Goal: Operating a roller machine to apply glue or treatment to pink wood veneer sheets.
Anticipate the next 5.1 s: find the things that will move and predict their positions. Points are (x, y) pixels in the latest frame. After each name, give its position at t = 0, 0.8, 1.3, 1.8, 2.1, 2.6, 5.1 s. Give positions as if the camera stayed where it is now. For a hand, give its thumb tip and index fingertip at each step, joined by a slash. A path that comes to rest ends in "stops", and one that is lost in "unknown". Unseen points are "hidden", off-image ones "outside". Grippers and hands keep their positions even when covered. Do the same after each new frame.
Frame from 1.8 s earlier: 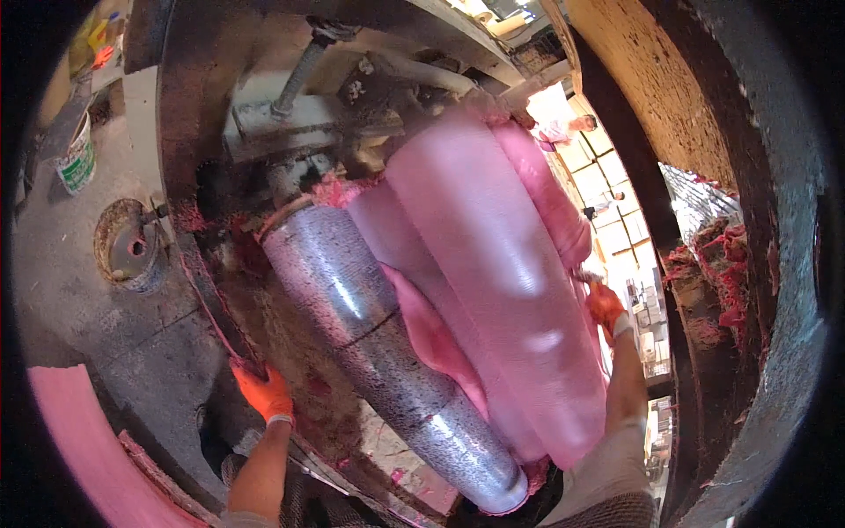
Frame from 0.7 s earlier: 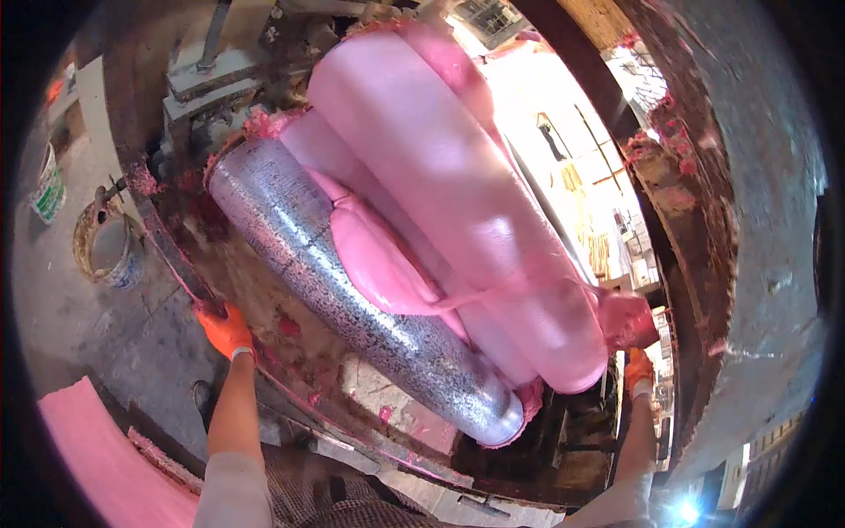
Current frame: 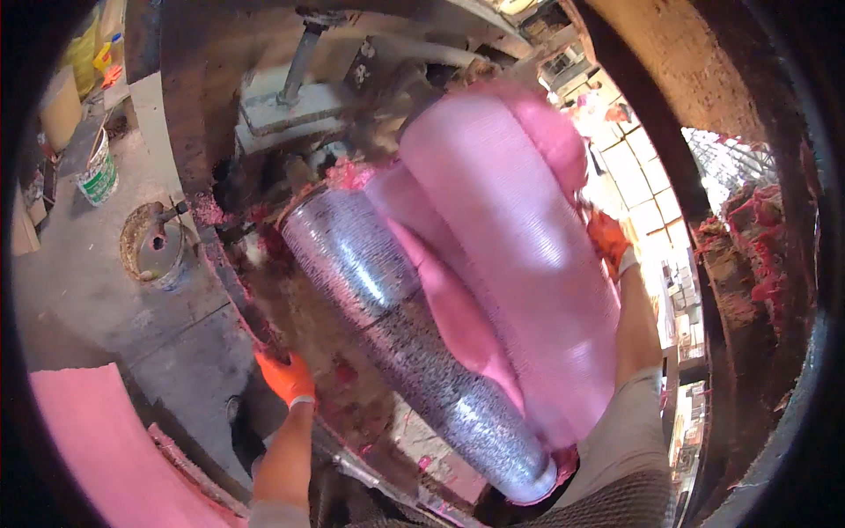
glue scraper with orange handle: (585, 211) (536, 430) (484, 457) (440, 314) (512, 393) (535, 461) (318, 345)
left hand: (286, 350)/(259, 339) (290, 334)/(252, 320) (212, 362)/(211, 365) (164, 407)/(168, 411) (196, 406)/(197, 409) (198, 412)/(189, 408) (299, 325)/(295, 337)
right hand: (591, 208)/(589, 216) (561, 462)/(563, 449) (459, 491)/(473, 485) (469, 364)/(466, 348) (528, 419)/(528, 420) (526, 483)/(526, 483) (212, 460)/(227, 471)

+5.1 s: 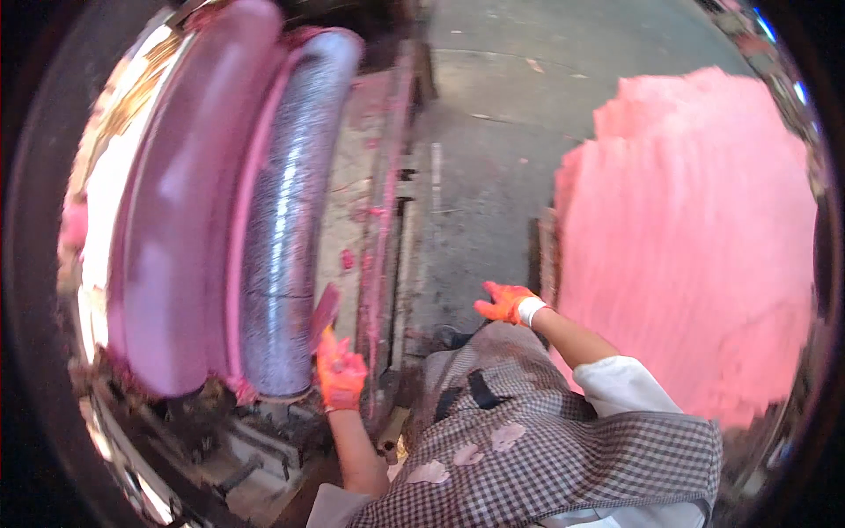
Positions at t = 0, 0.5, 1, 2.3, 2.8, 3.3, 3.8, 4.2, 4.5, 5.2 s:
glue scraper with orange handle: (323, 317) (336, 372) hidden hidden hidden hidden hidden hidden hidden hidden
pink veneer sheet: (680, 251) (680, 251) (659, 281) (680, 251) (709, 286) (709, 286) hidden hidden hidden hidden
pink veneer sheet: hidden hidden hidden (358, 225) (347, 220) (583, 60) (769, 353) (750, 340) (758, 344) (723, 328)
pink veneer sheet with knots: hidden hidden hidden hidden hidden hidden hidden (630, 434) (630, 434) (385, 276)
left hand: (321, 340)/(336, 332) (328, 387)/(350, 369) unknown
right hand: (485, 307)/(493, 284) (653, 354)/(655, 354) (713, 331)/(731, 337) (707, 316)/(711, 308) (587, 327)/(595, 303) (544, 301)/(548, 288) (619, 381)/(612, 376) (655, 366)/(642, 362) (647, 352)/(647, 343) (627, 303)/(625, 301)

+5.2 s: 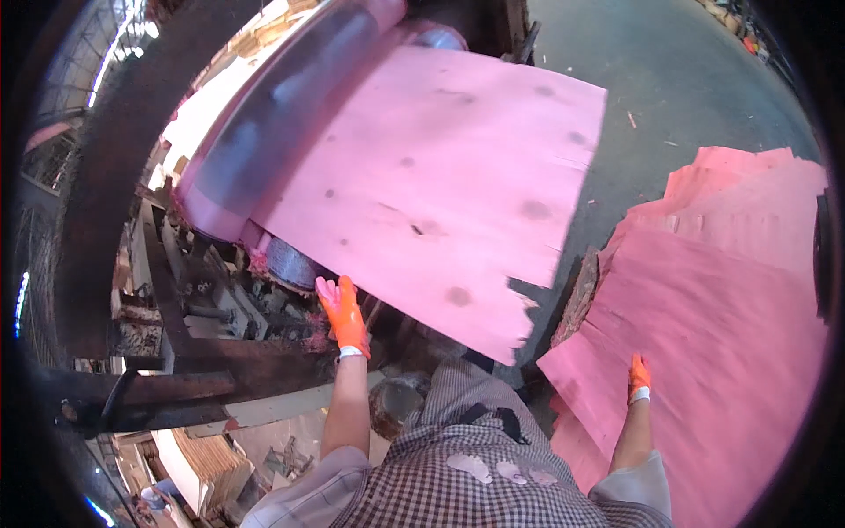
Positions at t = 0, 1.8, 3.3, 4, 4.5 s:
pink veneer sheet with knots: (429, 191) (771, 374) (740, 179) stops
pink veneer sheet with knots: hidden (499, 165) (728, 252) (727, 383) (697, 339)
split pink veneer sheet with holes: hidden hidden hidden (469, 173) (400, 202)
left hand: (342, 284)/(317, 280) (567, 257)/(555, 212) (706, 365)/(716, 350) (541, 282)/(527, 243) (325, 294)/(319, 296)
right hand: (629, 358)/(628, 357) (733, 411)/(730, 409) (590, 346)/(586, 337) (693, 406)/(709, 393) (633, 327)/(643, 322)

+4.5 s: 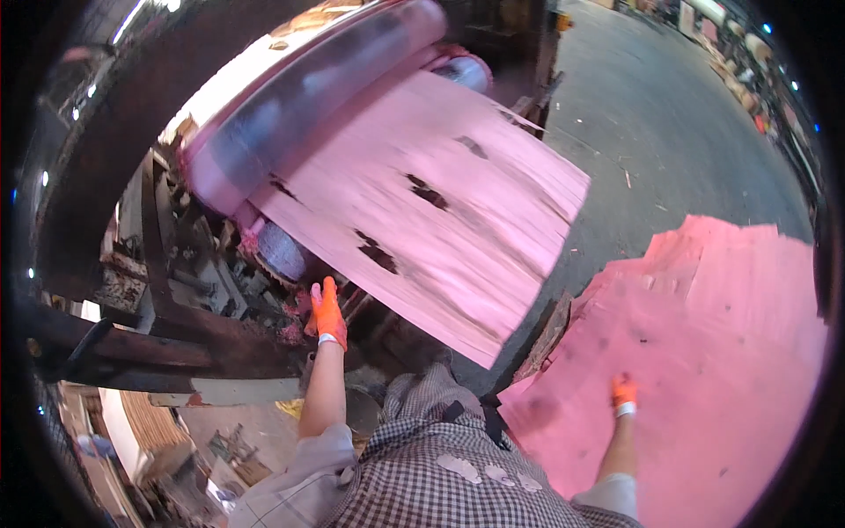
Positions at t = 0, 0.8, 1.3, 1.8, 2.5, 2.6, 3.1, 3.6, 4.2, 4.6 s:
split pink veneer sheet with holes: (422, 211) (414, 166) (492, 147) (747, 415) (753, 380) (774, 306) stops
pink veneer sheet: hidden hidden (353, 164) (353, 164) (446, 205) (435, 208) (538, 174) (759, 439) (683, 440) (666, 427)
left hand: (329, 280)/(321, 282) (456, 273)/(453, 272) (490, 216)/(504, 217) (749, 394)/(758, 366) (306, 247)/(306, 252) (316, 248)/(326, 244) (528, 243)/(524, 237) (671, 502)/(696, 472) (414, 255)/(402, 234) (337, 270)/(326, 275)
right hand: (612, 378)/(622, 376) (458, 332)/(483, 306) (526, 322)/(527, 318) unknown

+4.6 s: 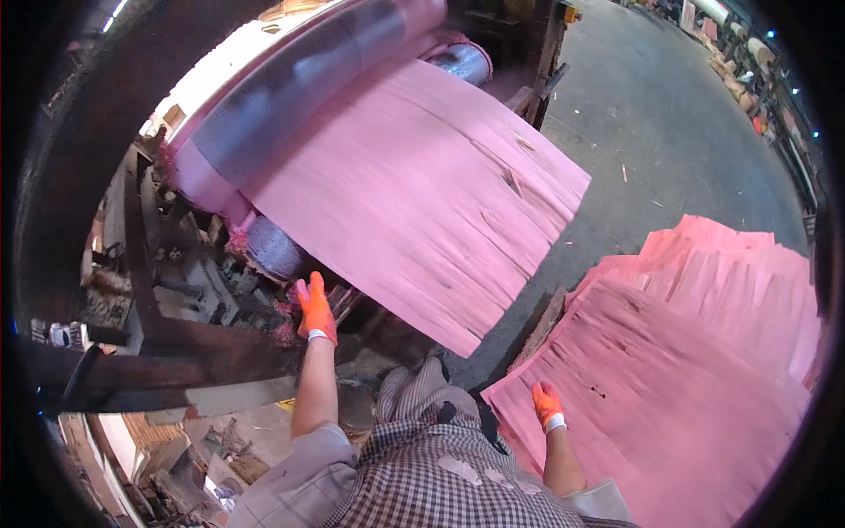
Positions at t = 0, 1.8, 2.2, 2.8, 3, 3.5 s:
pink veneer sheet: (422, 198) (713, 416) (698, 374) (669, 340) stops
pink veneer sheet with knots: hidden (428, 206) (428, 206) (396, 210) (416, 211) (604, 193)
left hand: (299, 283)/(285, 287) (471, 313)/(466, 279) (308, 303)/(289, 294) (293, 264)/(306, 254) (339, 292)/(338, 288) (635, 311)/(633, 294)
right hand: (520, 387)/(525, 382) (673, 445)/(679, 444) (623, 393)/(625, 389) (565, 370)/(570, 361) (511, 363)/(523, 353) (552, 363)/(558, 369)

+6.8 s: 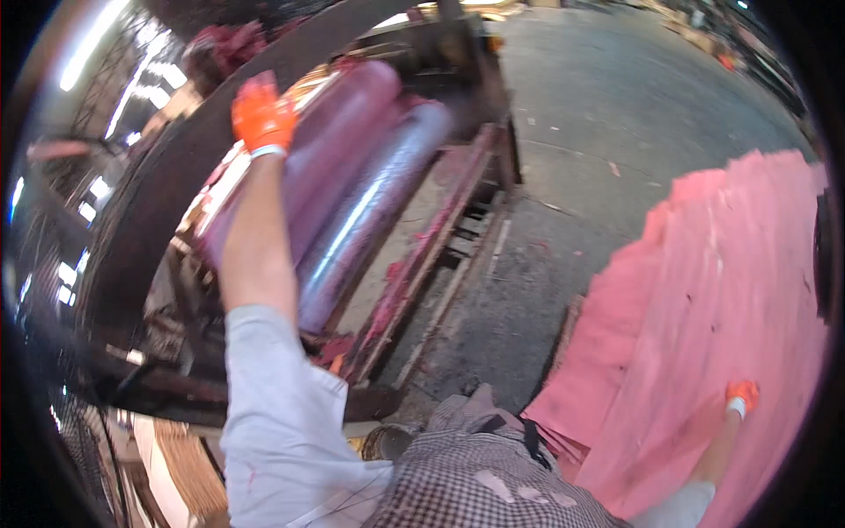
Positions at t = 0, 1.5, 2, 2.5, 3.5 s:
glue scraper with orange handle: (337, 354) (337, 317) (382, 156) (386, 118) (354, 107)
pink veneer sheet: (713, 337) (676, 265) (676, 265) hidden hidden
left hand: (280, 98)/(261, 77) (340, 355)/(339, 346) (384, 229)/(360, 211) (276, 35)/(260, 14) (174, 2)/(154, 21)
right hand: (727, 385)/(738, 390) (488, 322)/(492, 317) (392, 221)/(388, 224) (414, 172)/(411, 169) (367, 144)/(370, 146)

